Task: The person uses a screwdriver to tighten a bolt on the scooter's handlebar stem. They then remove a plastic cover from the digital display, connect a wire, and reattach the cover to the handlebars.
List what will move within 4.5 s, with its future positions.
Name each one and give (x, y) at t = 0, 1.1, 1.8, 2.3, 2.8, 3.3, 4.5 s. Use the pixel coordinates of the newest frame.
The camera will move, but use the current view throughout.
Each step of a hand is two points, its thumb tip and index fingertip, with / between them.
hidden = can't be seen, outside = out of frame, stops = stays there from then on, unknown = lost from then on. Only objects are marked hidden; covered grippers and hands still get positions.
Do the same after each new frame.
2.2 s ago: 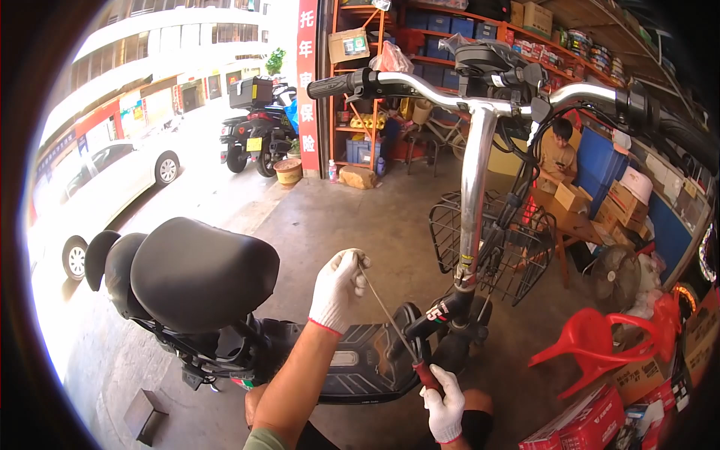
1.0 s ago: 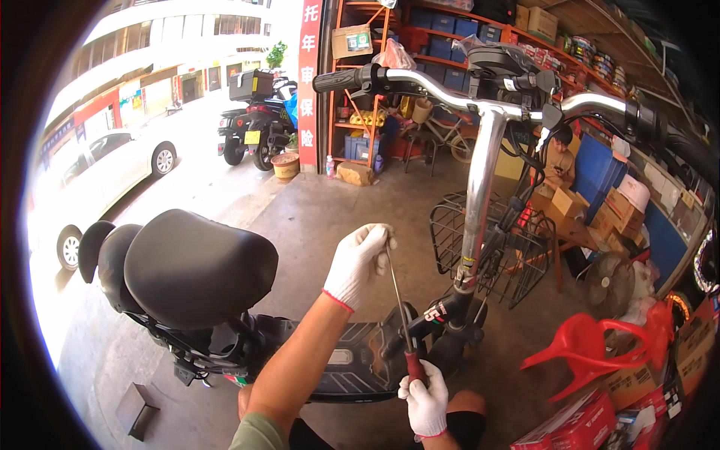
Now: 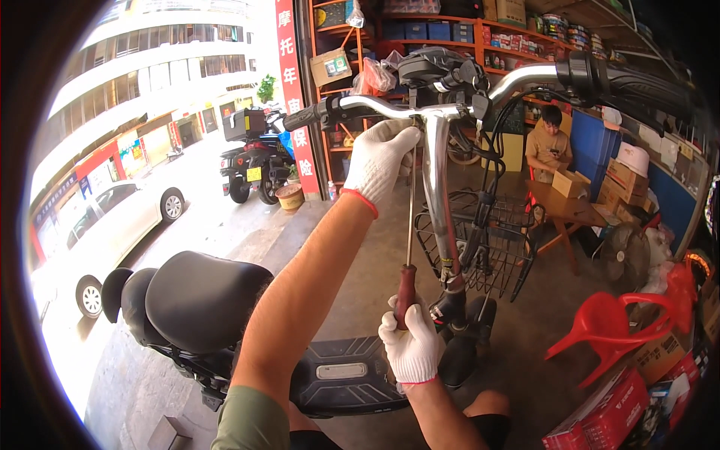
left hand: (416, 130)/(419, 130) (420, 174)/(421, 186) (417, 167)/(418, 178) (418, 162)/(421, 174) (416, 160)/(420, 171) (419, 158)/(420, 168) (414, 149)/(416, 160)

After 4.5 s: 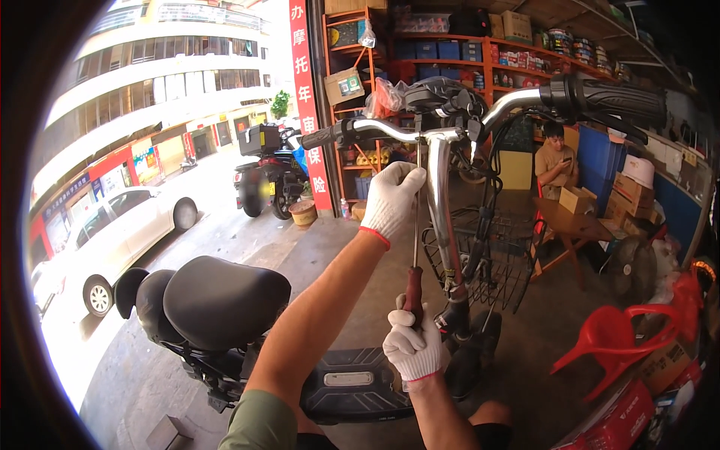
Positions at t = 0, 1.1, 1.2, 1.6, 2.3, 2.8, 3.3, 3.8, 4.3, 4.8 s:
left hand: (420, 169)/(423, 178) (420, 172)/(422, 179) (425, 187)/(428, 194) (423, 193)/(428, 215) (400, 172)/(408, 169) (473, 55)/(460, 73) (482, 103)/(473, 86) (477, 100)/(470, 84) stops
right hand: (431, 303)/(405, 299) (425, 304)/(403, 298) (423, 304)/(401, 297) (426, 307)/(413, 293) (423, 299)/(402, 294) (426, 299)/(404, 294) (427, 303)/(420, 291) (429, 292)/(407, 285) (427, 294)/(413, 283) (430, 294)/(418, 288)

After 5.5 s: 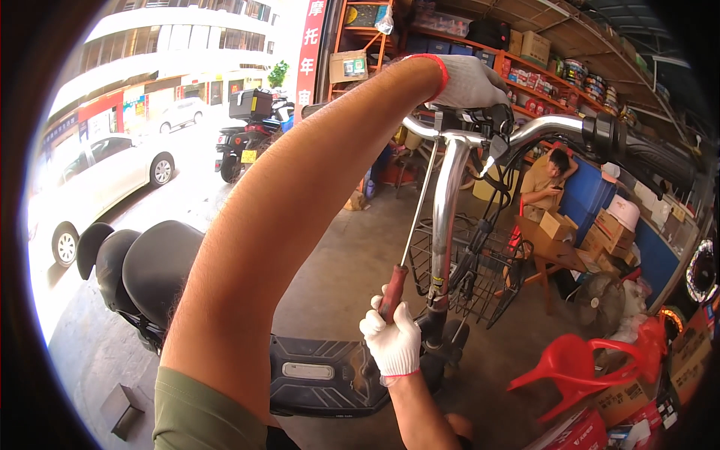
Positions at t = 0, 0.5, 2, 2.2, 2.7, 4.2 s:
red-handled screwdriver: (409, 240) (405, 282) (423, 161) stops
left hand: (507, 106)/(500, 93) (467, 63)/(456, 56) (423, 126)/(437, 125) (417, 124)/(432, 116) (423, 123)/(441, 127) (431, 124)/(434, 129)
right hand: (406, 304)/(388, 289) (407, 348)/(388, 328) (508, 99)/(511, 99) (481, 97)/(491, 100) (468, 116)/(478, 93) (471, 116)/(483, 95)

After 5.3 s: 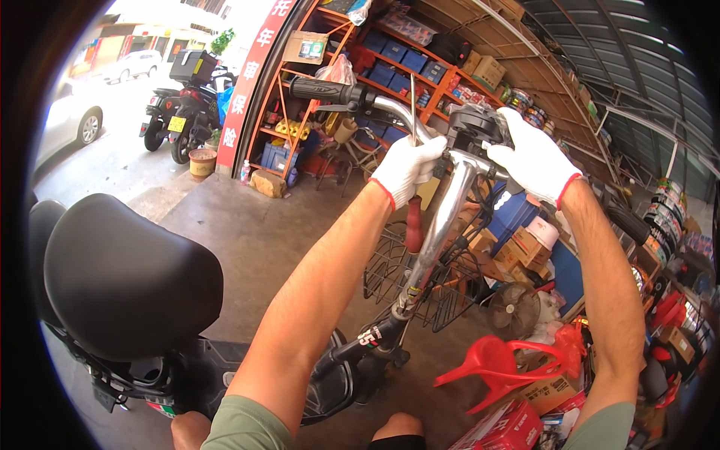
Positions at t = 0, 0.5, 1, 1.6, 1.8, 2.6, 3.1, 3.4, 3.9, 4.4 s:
red-handled screwdriver: (414, 171) (414, 168) (403, 170) (367, 261) (382, 255) (386, 248) (377, 242) (375, 240) (371, 240) (368, 239)
left hand: (443, 143)/(438, 139) (440, 141)/(438, 137) (427, 140)/(426, 139) (402, 224)/(407, 234) (408, 211)/(413, 218) (413, 207)/(417, 212) (497, 76)/(470, 66) (515, 131)/(492, 117) (502, 126)/(490, 113) (503, 128)/(488, 115)
right hand: (490, 147)/(502, 113) (501, 146)/(511, 113) (445, 304)/(457, 267) (350, 343)/(337, 323) (366, 336)/(342, 320) (367, 327)/(352, 307) (373, 321)/(358, 301) (375, 315)/(356, 296) (371, 309)/(355, 295) (372, 305)/(352, 292)

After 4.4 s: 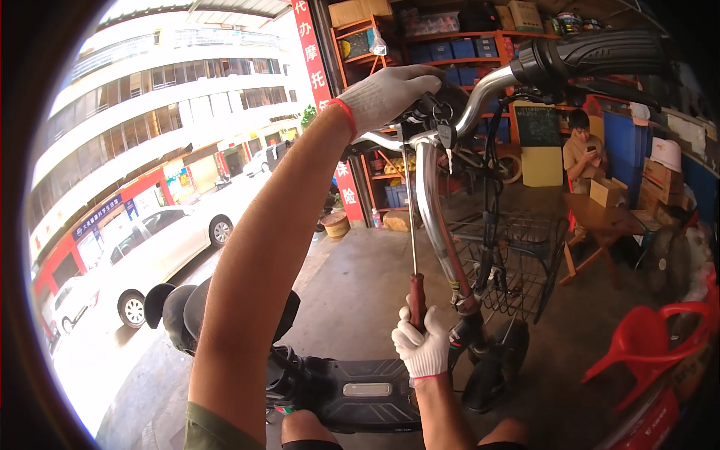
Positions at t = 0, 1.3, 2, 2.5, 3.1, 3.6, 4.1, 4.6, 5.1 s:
right hand: (431, 305)/(412, 297) (438, 307)/(408, 300) (427, 304)/(426, 290) (432, 305)/(427, 291) (437, 306)/(415, 296) (433, 306)/(423, 294) (425, 304)/(430, 287) (421, 308)/(431, 287) (427, 306)/(418, 291)

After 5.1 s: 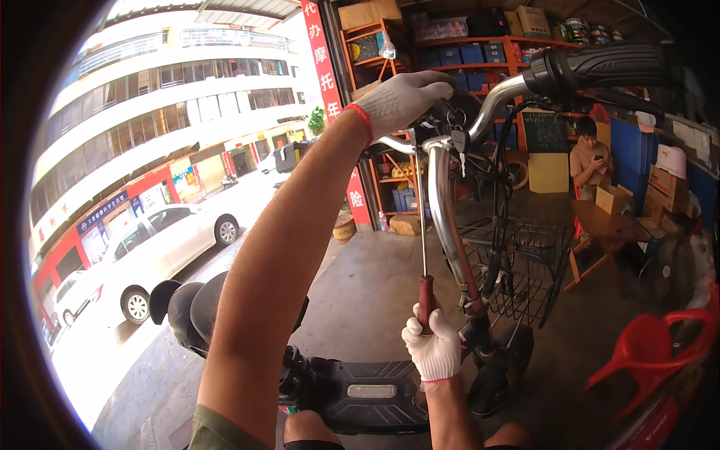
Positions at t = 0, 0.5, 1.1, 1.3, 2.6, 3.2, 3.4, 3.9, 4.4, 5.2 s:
red-handled screwdriver: (424, 247) (425, 247) (426, 246) (426, 248) (428, 247) (430, 247) (431, 248) (440, 258) (496, 263) (507, 252)
black digital display unit: (432, 111) (430, 112) (431, 112) (432, 112) (433, 112) (437, 111) (438, 111) (440, 110) (448, 110) (454, 113)
left hand: (448, 90)/(450, 82) (448, 91)/(448, 82) (447, 92)/(447, 83) (448, 92)/(448, 83) (447, 92)/(447, 84) (448, 90)/(447, 82) (449, 90)/(448, 83) (451, 88)/(451, 85) (459, 87)/(456, 84) (463, 86)/(458, 80)
right hand: (436, 309)/(427, 293) (431, 305)/(429, 290) (424, 306)/(433, 289) (427, 307)/(424, 291) (422, 309)/(438, 289) (422, 313)/(438, 294) (425, 311)/(443, 291) (438, 329)/(454, 306) (480, 333)/(501, 308) (491, 330)/(515, 303)

